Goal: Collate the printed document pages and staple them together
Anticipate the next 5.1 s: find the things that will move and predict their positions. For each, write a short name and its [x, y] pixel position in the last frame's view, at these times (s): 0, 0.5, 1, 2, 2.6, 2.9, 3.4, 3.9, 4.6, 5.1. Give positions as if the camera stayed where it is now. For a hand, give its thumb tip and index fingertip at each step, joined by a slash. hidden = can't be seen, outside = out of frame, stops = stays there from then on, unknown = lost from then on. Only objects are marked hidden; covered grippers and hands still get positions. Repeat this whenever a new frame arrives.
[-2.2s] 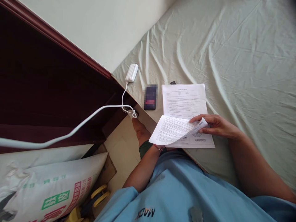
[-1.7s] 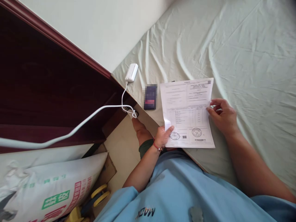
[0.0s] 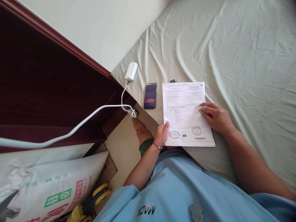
stack of printed pages with stamped cover form: [186, 114] [186, 115] [186, 115] [186, 114] [186, 115] [186, 115] [186, 114] [186, 115] [196, 118] [190, 117]
left hand: [170, 122]/[174, 126] [170, 122]/[175, 126] [170, 122]/[175, 126] [170, 121]/[175, 126] [169, 122]/[174, 126] [170, 122]/[175, 126] [170, 121]/[175, 126] [169, 124]/[172, 131] [171, 116]/[179, 117] [167, 106]/[177, 107]
right hand: [202, 111]/[198, 112] [202, 112]/[198, 112] [202, 112]/[198, 112] [202, 111]/[198, 112] [202, 111]/[198, 112] [202, 112]/[198, 112] [202, 112]/[198, 112] [205, 107]/[205, 100] [209, 106]/[206, 111] [218, 96]/[220, 90]

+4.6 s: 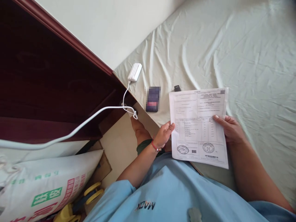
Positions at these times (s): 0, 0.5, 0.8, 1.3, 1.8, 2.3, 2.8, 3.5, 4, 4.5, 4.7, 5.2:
stack of printed pages with stamped cover form: [198, 126] [193, 125] [192, 127] [201, 132] [205, 131] [205, 131] [206, 132] [198, 129] [194, 124] [196, 121] stops
left hand: [176, 123]/[182, 123] [172, 112]/[180, 113] [173, 112]/[182, 115] [184, 115]/[187, 119] [184, 114]/[185, 118] [185, 114]/[186, 117] [184, 115]/[186, 118] [176, 115]/[179, 119] [174, 119]/[175, 124] [174, 122]/[173, 127] stops
right hand: [212, 115]/[209, 119] [222, 107]/[223, 101] [191, 95]/[185, 92] [190, 100]/[190, 103] [191, 99]/[190, 101] [188, 101]/[178, 100] [190, 102]/[178, 99] [214, 110]/[209, 110] [207, 105]/[205, 110] [213, 104]/[209, 106] [212, 103]/[209, 107] [214, 103]/[215, 106]

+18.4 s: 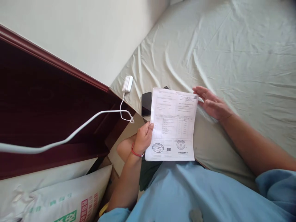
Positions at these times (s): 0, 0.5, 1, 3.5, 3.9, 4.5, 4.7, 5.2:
stack of printed pages with stamped cover form: [172, 125] [175, 119] [188, 115] [228, 84] [209, 99] [188, 115] stops
left hand: [155, 122]/[152, 131] [156, 125]/[160, 131] [169, 131]/[171, 140] unknown
right hand: [203, 100]/[196, 89] [194, 102]/[193, 93] [201, 99]/[195, 103] [236, 77]/[241, 75] unknown

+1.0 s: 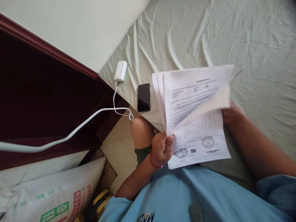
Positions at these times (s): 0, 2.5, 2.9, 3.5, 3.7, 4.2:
stack of printed pages with stamped cover form: [194, 117] [245, 83] [219, 99] [192, 115] stops
right hand: [210, 99]/[201, 102] [258, 76]/[264, 74] unknown

